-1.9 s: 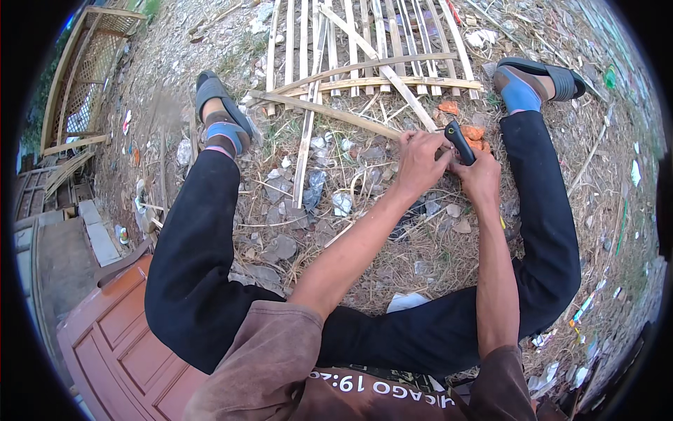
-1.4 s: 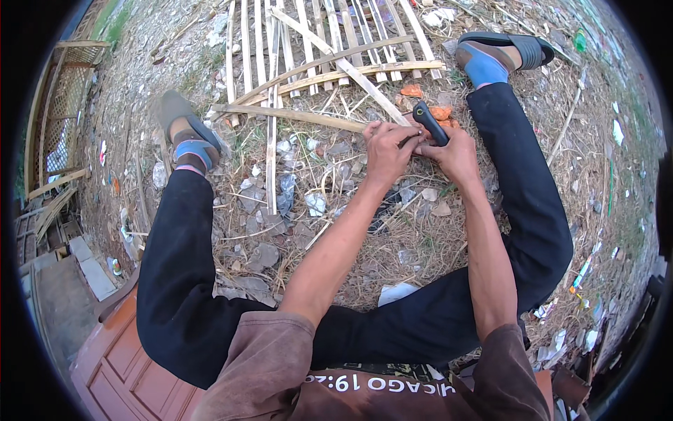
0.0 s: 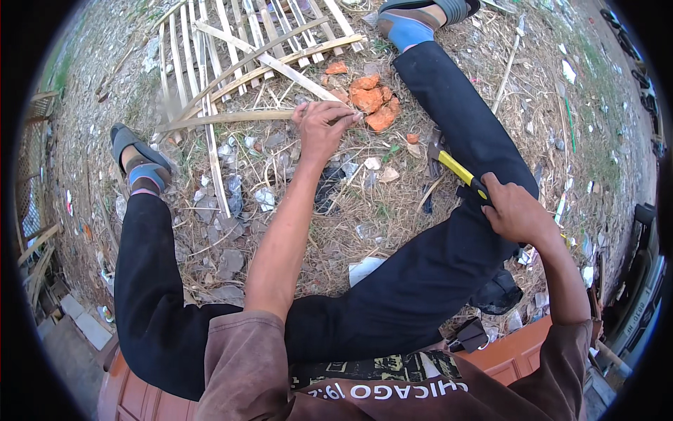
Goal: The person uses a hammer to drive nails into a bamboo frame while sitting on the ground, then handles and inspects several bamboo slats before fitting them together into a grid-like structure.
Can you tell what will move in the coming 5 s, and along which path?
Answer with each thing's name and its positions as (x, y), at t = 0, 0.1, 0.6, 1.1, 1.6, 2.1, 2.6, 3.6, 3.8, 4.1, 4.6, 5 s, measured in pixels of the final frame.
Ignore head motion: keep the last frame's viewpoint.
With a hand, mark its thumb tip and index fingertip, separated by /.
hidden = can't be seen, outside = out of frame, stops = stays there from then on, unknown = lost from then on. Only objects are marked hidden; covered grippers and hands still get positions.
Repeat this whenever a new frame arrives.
claw hammer with yellow and black handle: (463, 174) (461, 182) (392, 158) (385, 159) (395, 153) (393, 156) (385, 157) (391, 157) (384, 156) (384, 150) (390, 142) (379, 150)
right hand: (488, 207)/(492, 187) (487, 215)/(490, 194) (378, 189)/(386, 201) (382, 185)/(388, 192) (385, 181)/(391, 186) (385, 178)/(386, 189) (378, 183)/(377, 193) (386, 186)/(390, 192) (381, 188)/(386, 185) (379, 183)/(384, 187) (384, 175)/(390, 179) (378, 178)/(386, 182)

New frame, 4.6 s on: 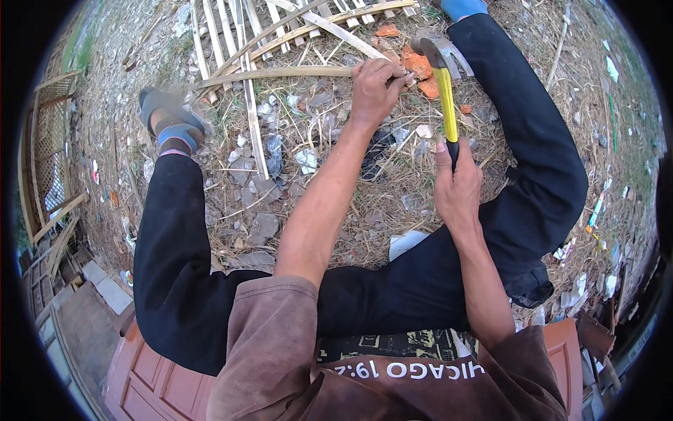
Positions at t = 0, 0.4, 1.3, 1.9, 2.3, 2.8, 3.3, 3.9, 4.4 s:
claw hammer with yellow and black handle: (448, 109) (436, 117) (457, 106) (456, 117) (447, 118) (438, 117) (448, 103) (450, 115) (452, 116)
straight pale bamboo slat: (326, 24) (327, 25) (334, 29) (340, 32) (339, 31) (342, 32) (351, 37) (324, 25) (327, 25)

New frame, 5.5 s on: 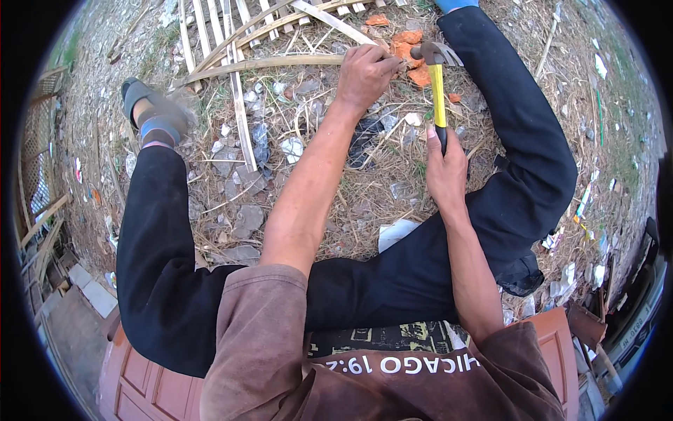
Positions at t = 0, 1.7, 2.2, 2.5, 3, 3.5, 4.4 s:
claw hammer with yellow and black handle: (439, 102) (460, 99) (465, 96) (469, 98) (464, 99) (463, 99) (452, 103)
curved tan bamboo slat: (292, 60) (308, 56) (316, 65) (325, 71) (325, 65) stops
straight pale bamboo slat: (326, 18) (332, 2) outside (350, 3) stops
left hand: (397, 67)/(398, 62) (409, 66)/(412, 59) (429, 63)/(436, 57) (430, 67)/(432, 62) (423, 65)/(426, 63) stops
right hand: (430, 130)/(434, 142) (435, 131)/(442, 140) (443, 129)/(448, 138) (445, 131)/(450, 142) (441, 132)/(447, 143) (440, 131)/(445, 141) (441, 136)/(440, 142)

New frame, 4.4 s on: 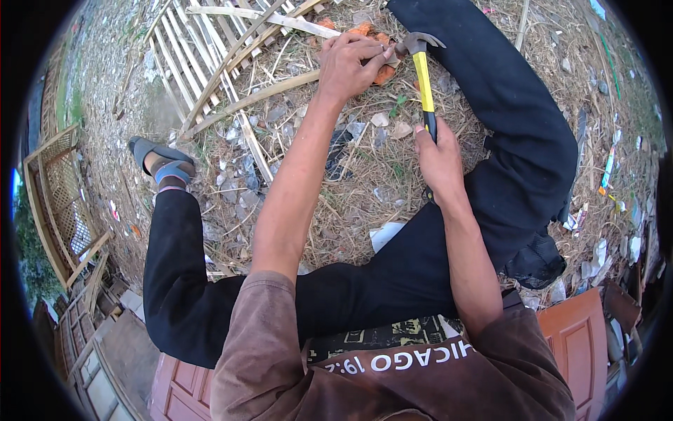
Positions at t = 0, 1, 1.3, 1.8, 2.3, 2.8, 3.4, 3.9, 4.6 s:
claw hammer with yellow and black handle: (425, 88) (430, 89) (433, 94) (435, 91) (438, 94) (427, 101) (435, 98) stops
left hand: (388, 56)/(382, 52) (389, 62)/(392, 55) (395, 64)/(395, 58) (397, 63)/(395, 58) (397, 66)/(395, 59) (393, 62)/(393, 56) (394, 63)/(397, 58) (391, 64)/(398, 58) (395, 62)/(393, 55)
right hand: (418, 128)/(421, 134) (423, 129)/(426, 136) (429, 133)/(433, 137) (432, 132)/(433, 138) (432, 135)/(436, 139) (428, 139)/(435, 137) (428, 135)/(434, 139) stops

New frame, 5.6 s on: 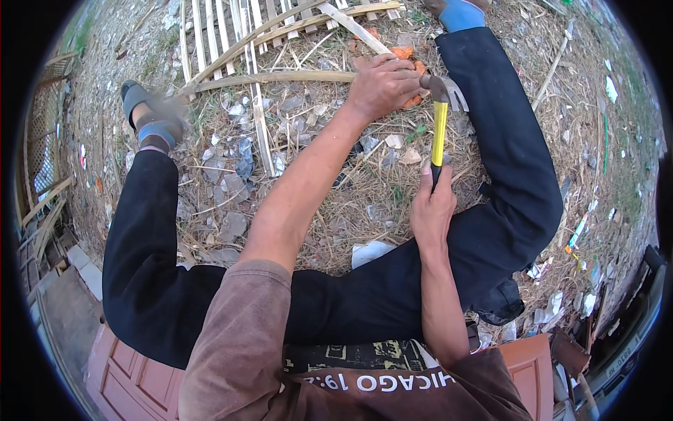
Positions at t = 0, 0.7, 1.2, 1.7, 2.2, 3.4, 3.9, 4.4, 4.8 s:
claw hammer with yellow and black handle: (439, 139) (457, 135) (452, 135) (454, 136) (455, 136) (453, 137) (454, 141) stops
curved tan bamboo slat: (305, 76) (319, 67) (321, 71) (313, 71) (307, 76) (312, 84) stops
left hand: (420, 90)/(421, 84) (416, 88)/(417, 82) (412, 95)/(416, 90) (417, 103)/(418, 97) (415, 103)/(418, 96) stops
right hand: (428, 169)/(433, 172) (440, 162)/(437, 172) (437, 163)/(434, 169) (438, 163)/(430, 172) (440, 162)/(431, 172) (437, 164)/(430, 169) (440, 169)/(431, 180) (437, 172)/(429, 185) (436, 174)/(429, 181)

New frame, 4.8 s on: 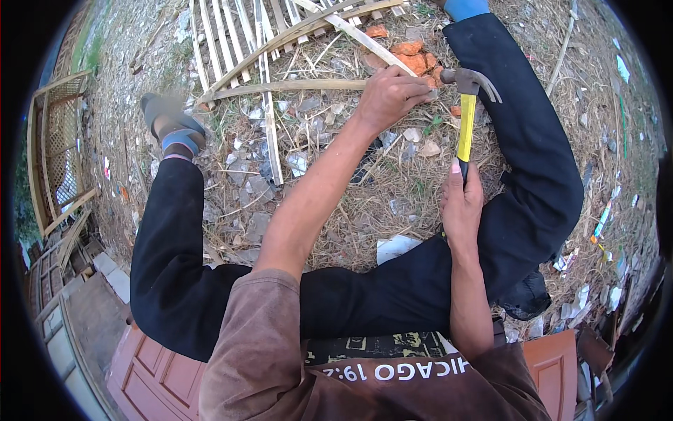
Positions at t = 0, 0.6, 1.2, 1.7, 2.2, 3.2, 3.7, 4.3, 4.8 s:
straight pale bamboo slat: (354, 33) (354, 33) (356, 33) (356, 34) (362, 37) (355, 35) (356, 34) (338, 25) (338, 25)
left hand: (425, 99)/(426, 90) (424, 98)/(426, 89) (426, 98)/(427, 89) (429, 94)/(426, 87) (431, 94)/(428, 88) (425, 102)/(426, 87) (423, 101)/(423, 85) (409, 99)/(417, 73) (347, 76)/(341, 51)
right hand: (454, 165)/(448, 172) (453, 164)/(447, 169) (454, 164)/(447, 172) (449, 171)/(454, 178) (451, 172)/(458, 175) (460, 170)/(464, 174) (454, 167)/(457, 169) (453, 163)/(453, 166) (446, 167)/(454, 174)

